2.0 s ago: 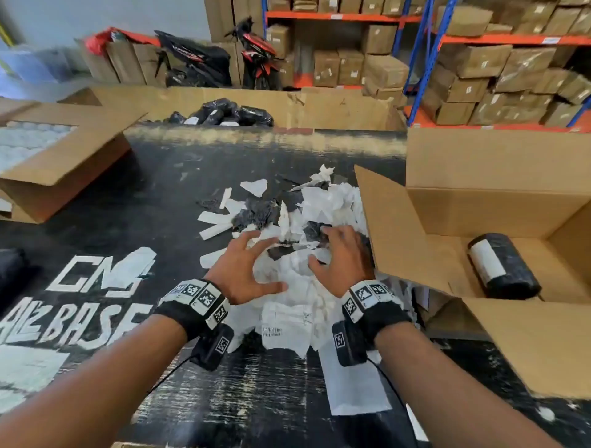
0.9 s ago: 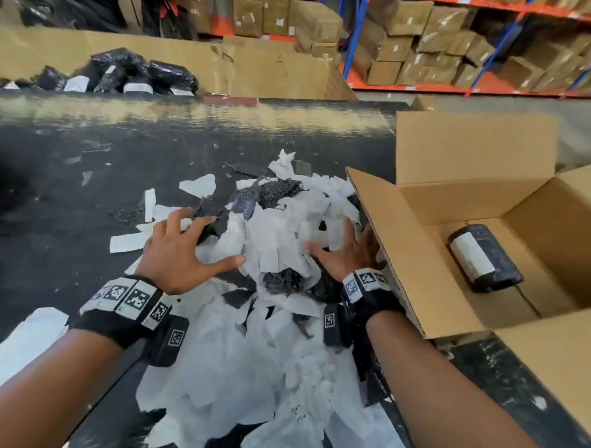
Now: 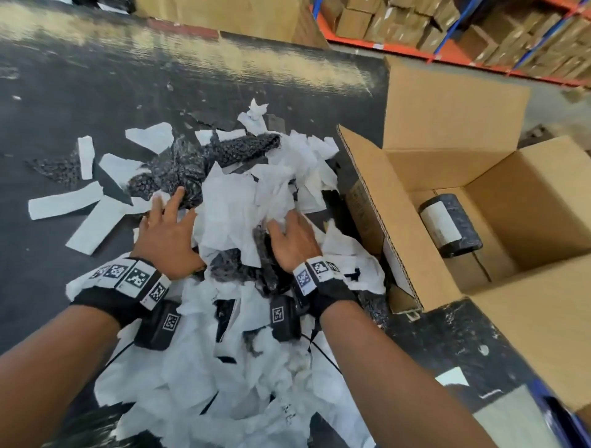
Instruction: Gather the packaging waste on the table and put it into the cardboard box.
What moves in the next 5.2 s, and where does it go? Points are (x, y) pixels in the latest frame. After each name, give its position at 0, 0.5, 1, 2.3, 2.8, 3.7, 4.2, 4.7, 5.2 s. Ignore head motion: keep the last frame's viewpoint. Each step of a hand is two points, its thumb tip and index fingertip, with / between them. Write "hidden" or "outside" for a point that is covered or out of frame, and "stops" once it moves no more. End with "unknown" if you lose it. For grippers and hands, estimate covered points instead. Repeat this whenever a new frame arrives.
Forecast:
bunch of white paper and black bubble wrap scraps: (235, 254) (242, 224) (231, 197) (227, 326) (223, 333) (209, 293) (216, 295) (214, 280) (185, 228)
left hand: (222, 255)/(200, 206) (217, 183)/(181, 133) (243, 219)/(216, 177) (244, 398)/(216, 266) (231, 430)/(217, 294) (210, 306)/(203, 267) (240, 349)/(210, 255) (211, 306)/(207, 256) (199, 257)/(181, 184)
right hand: (269, 220)/(284, 217) (269, 147)/(314, 134) (225, 198)/(241, 163) (255, 404)/(220, 267) (268, 404)/(227, 283) (236, 312)/(220, 261) (242, 313)/(222, 260) (239, 299)/(224, 252) (218, 245)/(204, 177)

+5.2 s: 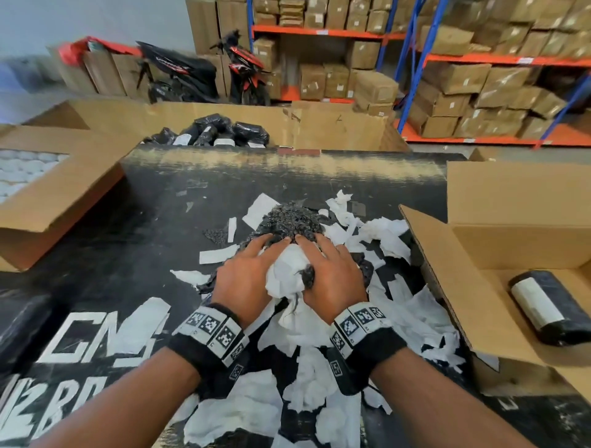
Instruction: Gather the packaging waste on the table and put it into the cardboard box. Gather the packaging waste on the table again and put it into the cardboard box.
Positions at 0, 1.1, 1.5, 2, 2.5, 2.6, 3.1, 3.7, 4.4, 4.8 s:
bunch of white paper and black bubble wrap scraps: (288, 263) outside outside outside outside outside (556, 307) (573, 311) (526, 288) (526, 288)
left hand: (294, 285)/(289, 239) outside outside outside/(587, 247) outside/(568, 241) outside/(574, 239) (588, 348)/(520, 274) outside/(535, 251) outside outside
right hand: (306, 282)/(302, 236) outside outside outside outside outside outside/(543, 260) outside/(562, 260) outside outside

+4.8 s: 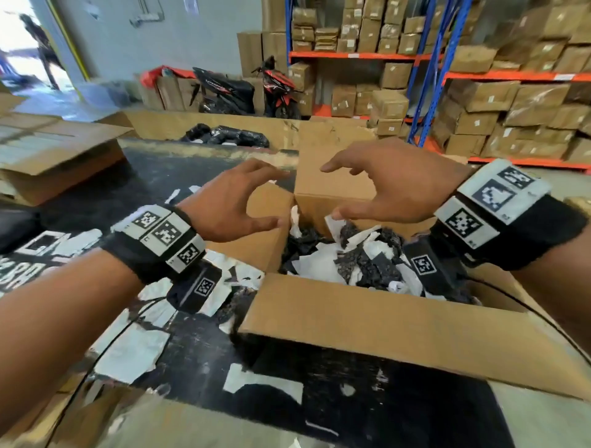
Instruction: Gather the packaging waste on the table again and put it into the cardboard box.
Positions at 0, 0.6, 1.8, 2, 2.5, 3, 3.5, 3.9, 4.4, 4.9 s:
bunch of white paper and black plastic scraps: hidden (146, 269) (169, 241) (150, 233) (149, 226) (145, 227) (156, 218) (173, 227) (202, 223) (186, 210)
left hand: (284, 222)/(289, 174) (119, 376)/(124, 330) (148, 293)/(150, 262) (131, 280)/(142, 246) (128, 270)/(136, 245) (117, 242)/(113, 229) (136, 209)/(140, 199) (170, 225)/(185, 217) (186, 197)/(186, 192) (187, 196)/(187, 189)
right hand: (331, 214)/(324, 168) (147, 372)/(174, 309) (187, 282)/(211, 260) (173, 273)/(188, 255) (157, 267)/(182, 244) (155, 255)/(185, 233) (190, 227)/(210, 220) (186, 234)/(209, 228) (251, 191)/(282, 196) (208, 192)/(222, 199)

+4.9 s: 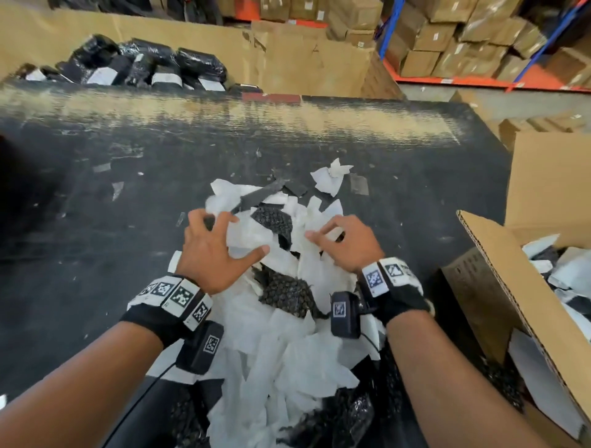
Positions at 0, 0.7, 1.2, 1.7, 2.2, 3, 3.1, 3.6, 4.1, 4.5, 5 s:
bunch of white paper and black plastic scraps: (282, 282) (268, 266) (264, 269) (272, 400) (297, 414) (287, 393) (288, 386) (284, 372) (285, 379) (285, 385) (282, 375)
left hand: (267, 249)/(236, 221) (256, 284)/(257, 211) (255, 249)/(259, 226) outside/(258, 339) outside/(262, 389) outside/(276, 342) outside/(269, 340) outside/(298, 371) (261, 415)/(288, 387) (255, 416)/(287, 383) (255, 412)/(287, 378)
right hand: (306, 232)/(320, 234) (276, 280)/(265, 213) (274, 251)/(269, 236) (290, 443)/(278, 344) outside/(343, 394) outside/(289, 352) outside/(282, 345) (331, 418)/(291, 332) (311, 394)/(285, 358) (317, 395)/(295, 331) (309, 385)/(288, 352)

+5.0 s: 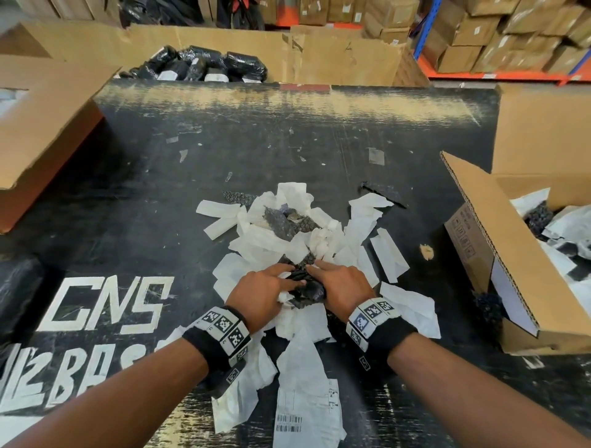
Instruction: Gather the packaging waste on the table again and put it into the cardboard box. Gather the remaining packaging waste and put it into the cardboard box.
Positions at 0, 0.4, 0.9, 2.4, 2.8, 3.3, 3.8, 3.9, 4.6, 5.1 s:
bunch of white paper and black plastic scraps: (301, 280) (304, 252) (299, 195) outside outside outside outside outside (569, 261) (544, 237)
left hand: (280, 302)/(304, 282) (268, 283)/(304, 256) (253, 237)/(293, 202) outside outside outside outside outside outside outside
right hand: (320, 288)/(307, 267) (316, 261)/(309, 227) (313, 218)/(305, 174) outside outside outside outside outside outside outside

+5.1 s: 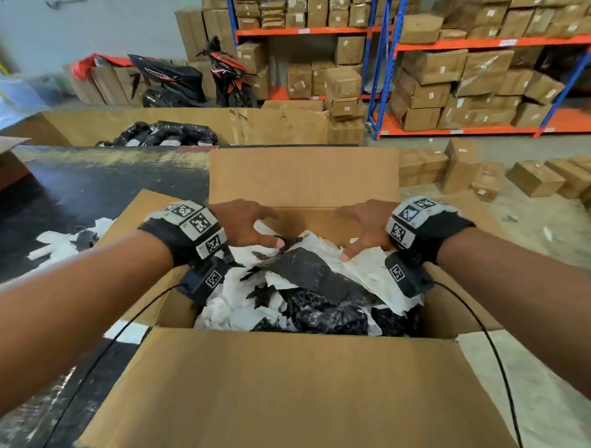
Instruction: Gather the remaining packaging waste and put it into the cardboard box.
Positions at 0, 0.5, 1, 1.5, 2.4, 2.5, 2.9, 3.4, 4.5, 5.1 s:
small bunch of white labels and black scraps: (69, 245) (69, 245) (69, 245) (69, 245) (82, 293) (88, 288) (115, 284) (123, 282) (103, 271) (59, 326)
left hand: (284, 243)/(281, 216) (158, 299)/(176, 242) outside outside outside outside/(6, 257) (51, 250)/(70, 232) (73, 235)/(93, 213) (57, 246)/(72, 240) outside/(17, 306)
right hand: (341, 257)/(334, 211) (223, 297)/(230, 233) outside (49, 383)/(87, 323) (87, 300)/(93, 285) (102, 284)/(117, 266) (113, 260)/(145, 245) (150, 220)/(183, 216) (62, 249)/(66, 243) (19, 360)/(36, 302)

